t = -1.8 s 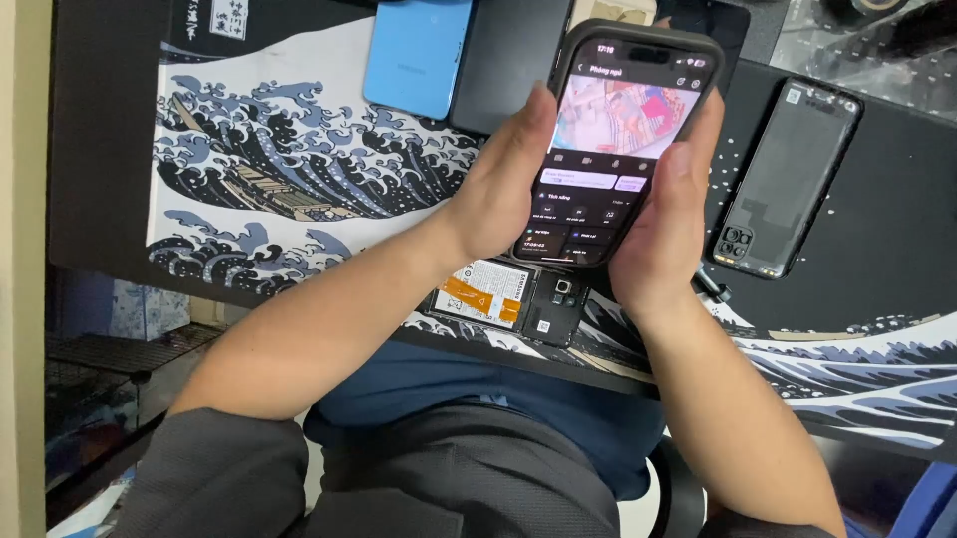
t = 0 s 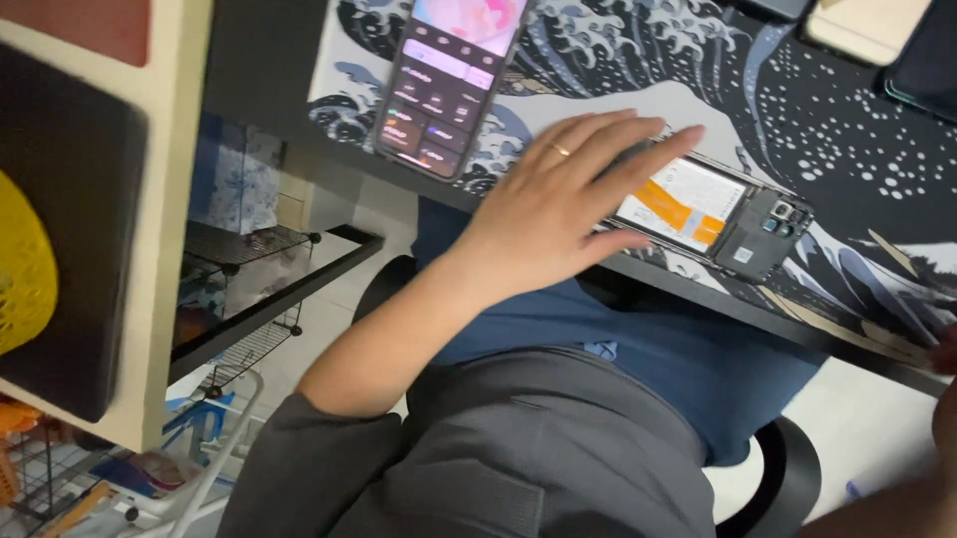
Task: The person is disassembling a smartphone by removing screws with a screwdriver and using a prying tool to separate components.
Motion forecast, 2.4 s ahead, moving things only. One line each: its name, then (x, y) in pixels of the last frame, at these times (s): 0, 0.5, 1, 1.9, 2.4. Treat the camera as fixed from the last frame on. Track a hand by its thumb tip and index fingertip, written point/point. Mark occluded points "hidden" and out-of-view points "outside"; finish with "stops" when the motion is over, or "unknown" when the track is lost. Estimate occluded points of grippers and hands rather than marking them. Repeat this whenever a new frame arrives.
opened phone with exposed battery: (706, 209) (742, 193) (749, 201) (734, 207) (727, 215)
dark gray precision screwdriver: hidden (904, 280) (842, 318) (847, 323) (833, 327)
left hand: (655, 246)/(690, 140) (704, 244)/(740, 154) (712, 246)/(738, 163) (708, 249)/(734, 167) (708, 253)/(720, 173)

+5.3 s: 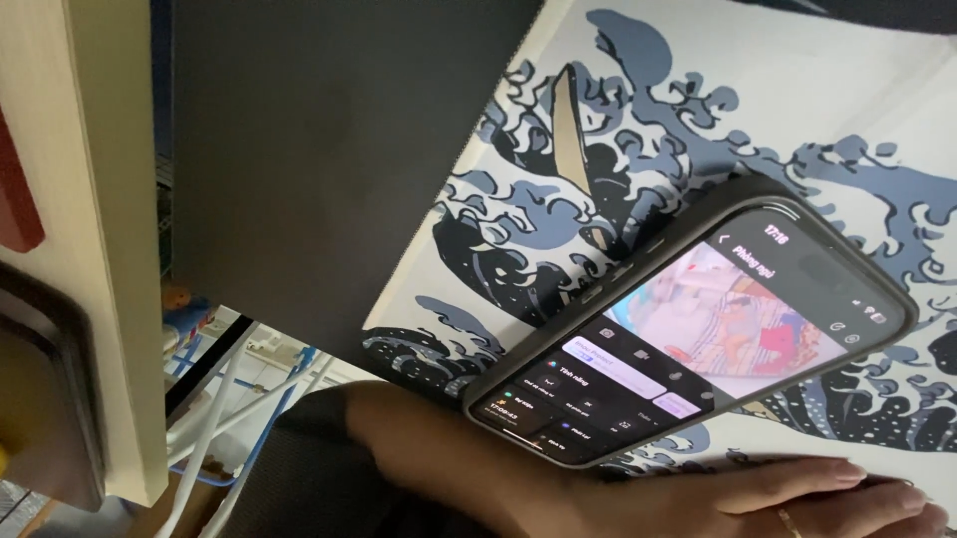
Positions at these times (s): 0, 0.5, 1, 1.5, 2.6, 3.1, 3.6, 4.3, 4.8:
opened phone with exposed battery: hidden hidden outside (910, 475) (894, 467) (873, 454) (851, 455) (826, 434) (838, 433)

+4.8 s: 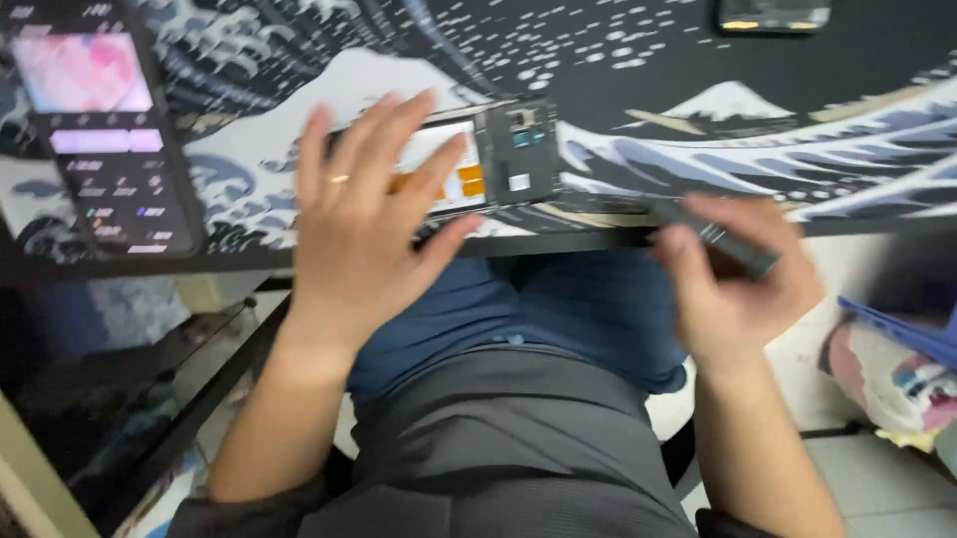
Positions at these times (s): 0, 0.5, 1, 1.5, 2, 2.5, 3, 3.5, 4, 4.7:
opened phone with exposed battery: (452, 161) (472, 163) (479, 158) (477, 159) (477, 159) (470, 166) stops
dark gray precision screwdriver: (706, 233) (591, 273) (599, 251) (552, 269) (577, 281) (601, 276) (607, 272) (614, 264) (600, 264) (574, 273)
left hand: (492, 211)/(466, 140) (507, 198)/(490, 136) (504, 196)/(488, 137) (505, 198)/(486, 137) (502, 198)/(485, 135) (395, 183)/(347, 103) (194, 178)/(65, 89) (157, 275)/(57, 206) (145, 305)/(108, 237) (474, 204)/(452, 145)
right hand: (674, 226)/(701, 207) (569, 276)/(594, 251) (568, 245)/(589, 225) (543, 265)/(543, 255) (550, 258)/(560, 244) (579, 262)/(588, 250) (582, 272)/(605, 238) (586, 259)/(614, 232) (577, 265)/(615, 249) (545, 272)/(557, 237)

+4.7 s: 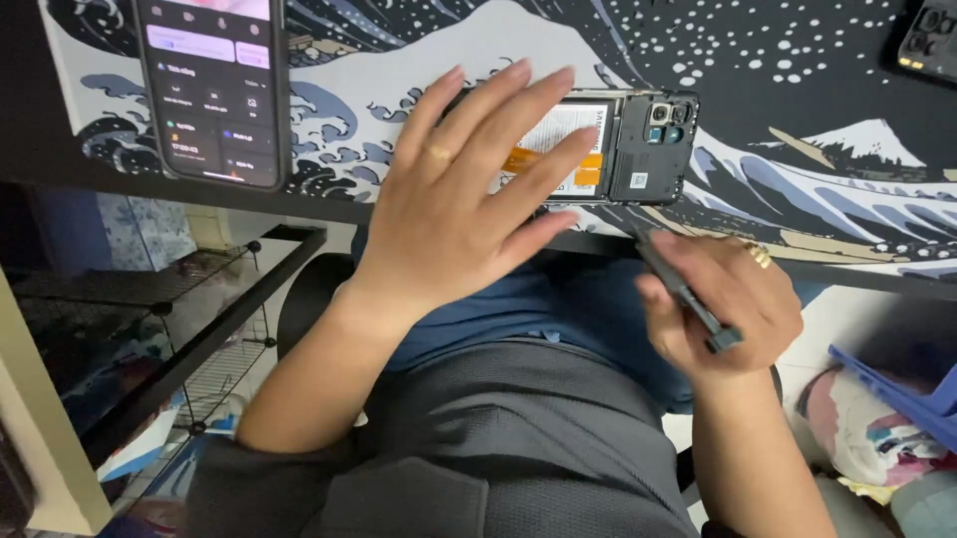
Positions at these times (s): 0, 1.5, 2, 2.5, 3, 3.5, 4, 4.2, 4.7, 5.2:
opened phone with exposed battery: (571, 146) (561, 157) (561, 165) (565, 161) (576, 161) (582, 161) (581, 162) (582, 161) (583, 161) (573, 166)
dark gray precision screwdriver: (680, 287) (620, 263) (627, 260) (781, 274) (757, 263) (726, 225) (728, 227) (722, 225) (746, 232) (779, 276)
left hand: (577, 194)/(591, 127) (590, 229)/(559, 152) (583, 220)/(556, 162) (585, 223)/(570, 146) (620, 209)/(620, 124) (635, 200)/(613, 126) (636, 203)/(612, 127) (637, 202)/(612, 129) (639, 204)/(615, 128) (580, 218)/(579, 127)
right hand: (650, 281)/(664, 245) (628, 264)/(611, 265) (626, 279)/(626, 273) (756, 276)/(774, 244) (720, 235)/(734, 219) (701, 218)/(728, 218) (726, 226)/(711, 205) (724, 229)/(705, 204) (750, 253)/(748, 231) (743, 254)/(784, 250)

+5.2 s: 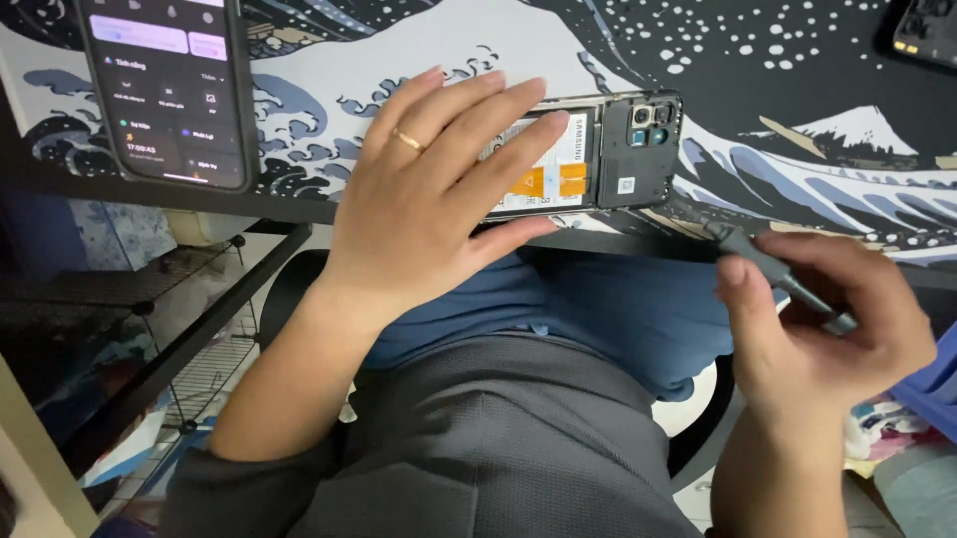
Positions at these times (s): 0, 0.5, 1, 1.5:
dark gray precision screwdriver: (770, 269) (699, 252) (618, 289) (607, 282)
left hand: (567, 212)/(564, 118) (535, 169)/(623, 161) (513, 171)/(634, 167) (550, 217)/(615, 194)
right hand: (734, 247)/(775, 242) (704, 237)/(674, 222) (633, 248)/(622, 190) (630, 237)/(620, 186)

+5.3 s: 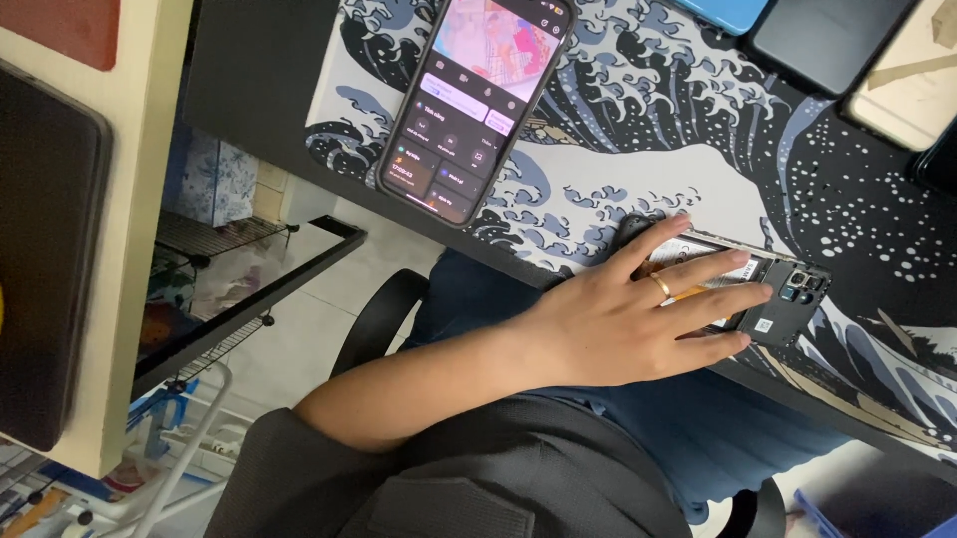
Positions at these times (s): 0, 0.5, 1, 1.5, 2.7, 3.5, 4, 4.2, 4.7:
opened phone with exposed battery: (721, 279) (726, 279) (724, 283) (704, 284) (733, 293) (713, 289) (712, 289) (713, 287) (696, 318)
silver curved tweezers: hidden hidden hidden (922, 448) (830, 488) (825, 495) (816, 494) (876, 495) hidden
left hand: (723, 336)/(753, 333) (738, 346)/(752, 327) (726, 291)/(778, 279) (701, 337)/(768, 285) (759, 330)/(770, 290) (716, 326)/(770, 292) (719, 327)/(771, 291) (717, 329)/(768, 292) (694, 299)/(744, 309)

